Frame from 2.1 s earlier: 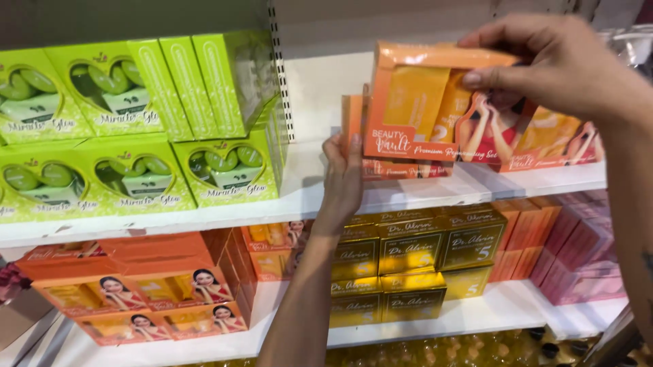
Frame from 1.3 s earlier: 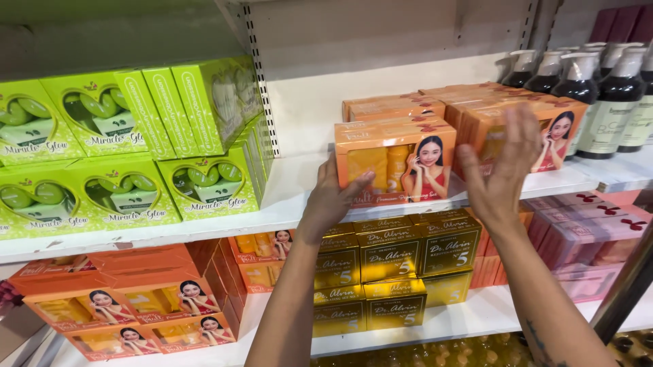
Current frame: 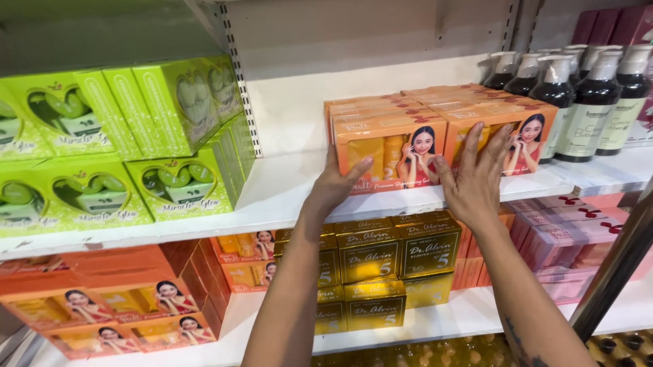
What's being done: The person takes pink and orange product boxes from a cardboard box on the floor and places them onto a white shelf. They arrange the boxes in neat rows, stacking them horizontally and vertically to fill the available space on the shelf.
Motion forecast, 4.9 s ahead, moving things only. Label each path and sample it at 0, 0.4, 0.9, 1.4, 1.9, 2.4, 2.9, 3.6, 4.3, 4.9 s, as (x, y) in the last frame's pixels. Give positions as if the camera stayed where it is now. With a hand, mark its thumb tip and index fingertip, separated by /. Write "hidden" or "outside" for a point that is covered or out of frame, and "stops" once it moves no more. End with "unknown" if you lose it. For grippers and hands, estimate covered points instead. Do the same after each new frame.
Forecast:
orange Beauty Vault box: (386, 121) (375, 133) stops
orange Beauty Vault box: (247, 247) (247, 247) (247, 247) (247, 247) (246, 234) (253, 256) (262, 301) (273, 337) (276, 353) outside
orange Beauty Vault box: (251, 275) (251, 275) (251, 275) (251, 275) (251, 275) (251, 275) (251, 275) (251, 275) (263, 283) (219, 318)
left hand: (371, 161)/(340, 139) (351, 207)/(299, 169) (249, 307)/(224, 284) (249, 320)/(238, 301) (249, 322)/(231, 301) (257, 328)/(232, 307) (266, 337)/(224, 321) (266, 341)/(226, 331) outside/(245, 345) outside
right hand: (437, 160)/(483, 122) (444, 165)/(499, 132) (333, 285)/(339, 258) (261, 255)/(261, 223) (268, 228)/(263, 209) (268, 259)/(251, 228) (276, 307)/(266, 278) (259, 277)/(264, 253) (278, 291)/(275, 263) (256, 317)/(238, 294)

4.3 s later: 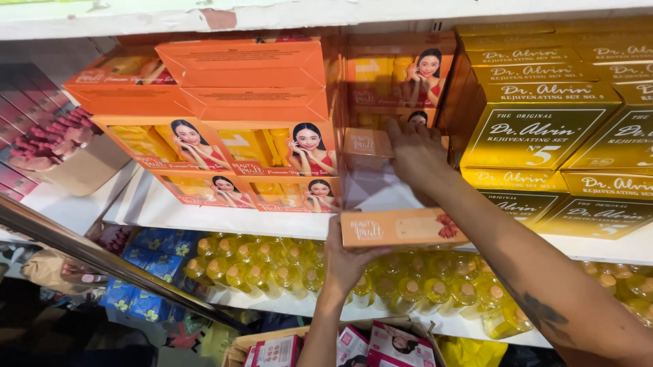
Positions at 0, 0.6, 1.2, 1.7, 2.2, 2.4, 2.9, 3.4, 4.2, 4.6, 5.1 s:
orange Beauty Vault box: (403, 229) (323, 273) (430, 128) outside outside outside outside outside outside outside outside
orange Beauty Vault box: (390, 148) (400, 175) hidden hidden outside outside outside outside outside outside outside
left hand: (389, 248)/(357, 215) (314, 289)/(282, 269) (393, 156)/(330, 123) outside outside outside outside outside outside outside outside
right hand: (392, 163)/(393, 129) (408, 185)/(391, 151) unknown

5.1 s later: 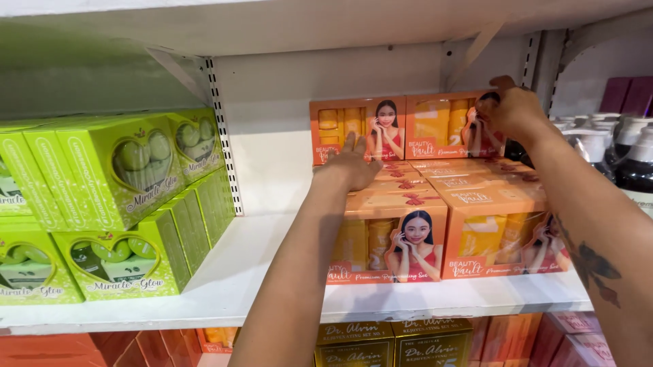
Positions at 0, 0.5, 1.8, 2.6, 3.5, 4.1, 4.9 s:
orange Beauty Vault box: (358, 129) (356, 134) (363, 132) (362, 134) (368, 133) (363, 147) (363, 147)
orange Beauty Vault box: (455, 126) (452, 130) (468, 125) (464, 127) (470, 127) (457, 139) (457, 139)
left hand: (380, 164)/(361, 136) (357, 132)/(339, 113) (331, 148)/(317, 155) (329, 140)/(322, 154) (326, 132)/(313, 136) (286, 142)/(291, 142) outside
right hand: (483, 101)/(493, 82) (475, 111)/(504, 88) (397, 133)/(404, 90) (439, 110)/(430, 90) (433, 114)/(434, 81) (401, 146)/(404, 106) outside

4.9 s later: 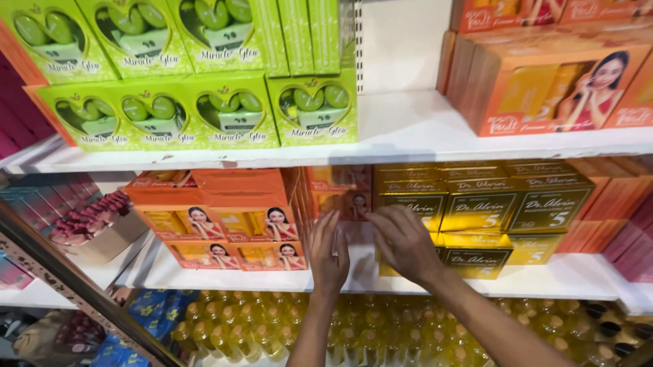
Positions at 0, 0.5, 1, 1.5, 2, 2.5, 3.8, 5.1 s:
orange Beauty Vault box: (340, 178) (340, 178) (340, 178) (336, 172) (339, 193) (353, 253) (353, 258) (343, 279)
orange Beauty Vault box: (344, 206) (344, 206) (344, 206) (344, 206) (344, 206) (344, 206) (350, 211) (344, 250)
left hand: (340, 231)/(337, 213) (336, 239)/(323, 226) (338, 237)/(315, 220) (341, 239)/(320, 222) (353, 245)/(323, 223) (359, 262)/(322, 236) (357, 261)/(319, 244) (339, 291)/(307, 264)
right hand: (376, 233)/(371, 213) (343, 194)/(342, 165) (346, 155)/(348, 139) (339, 168)/(342, 133) (343, 187)/(352, 162) (356, 258)/(363, 246) (359, 224)/(351, 193) (366, 299)/(379, 274)

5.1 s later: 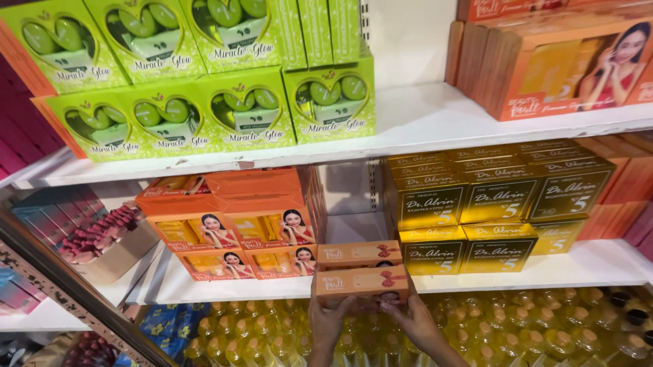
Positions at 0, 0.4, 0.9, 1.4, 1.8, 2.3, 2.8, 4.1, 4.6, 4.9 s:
orange Beauty Vault box: (361, 285) (383, 273) (649, 33) outside outside outside outside outside stops
orange Beauty Vault box: (359, 254) (382, 238) outside outside outside outside hidden hidden hidden hidden
left hand: (356, 298)/(320, 272) (375, 283)/(324, 259) (519, 80)/(423, 30) outside (465, 4)/outside (468, 1)/outside (461, 1)/outside (448, 16)/(432, 0) (550, 103)/(535, 59) (579, 192)/(579, 155)
right hand: (385, 305)/(397, 277) (411, 291)/(420, 262) (567, 96)/(591, 54) outside outside outside outside outside outside outside

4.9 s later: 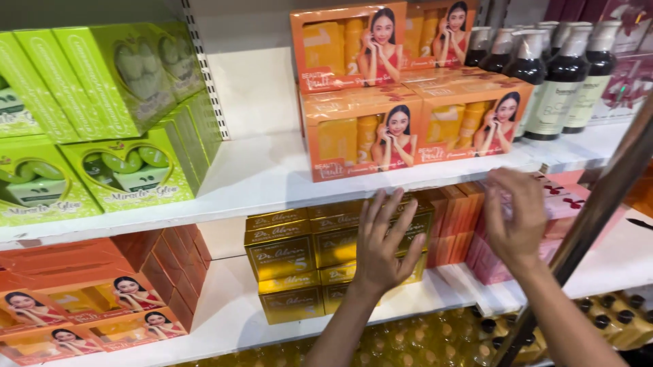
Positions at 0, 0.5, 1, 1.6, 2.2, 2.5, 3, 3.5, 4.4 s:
pair of orange Beauty Vault boxes: (454, 211) (454, 211) (454, 211) (454, 211) (454, 211) (454, 211) (442, 207) (443, 206) (463, 267)
left hand: (421, 237)/(415, 203) (415, 281)/(406, 252) (421, 291)/(413, 264) (436, 275)/(435, 248) (435, 277)/(424, 247) (447, 290)/(434, 258) (418, 271)/(404, 240) (417, 275)/(406, 245) unknown
right hand: (492, 189)/(494, 176) (429, 236)/(435, 200) (424, 237)/(422, 198) (421, 230)/(419, 193) (421, 242)/(428, 209) (419, 235)/(452, 200) (432, 226)/(446, 206) (417, 235)/(429, 208) (434, 330)/(460, 313)

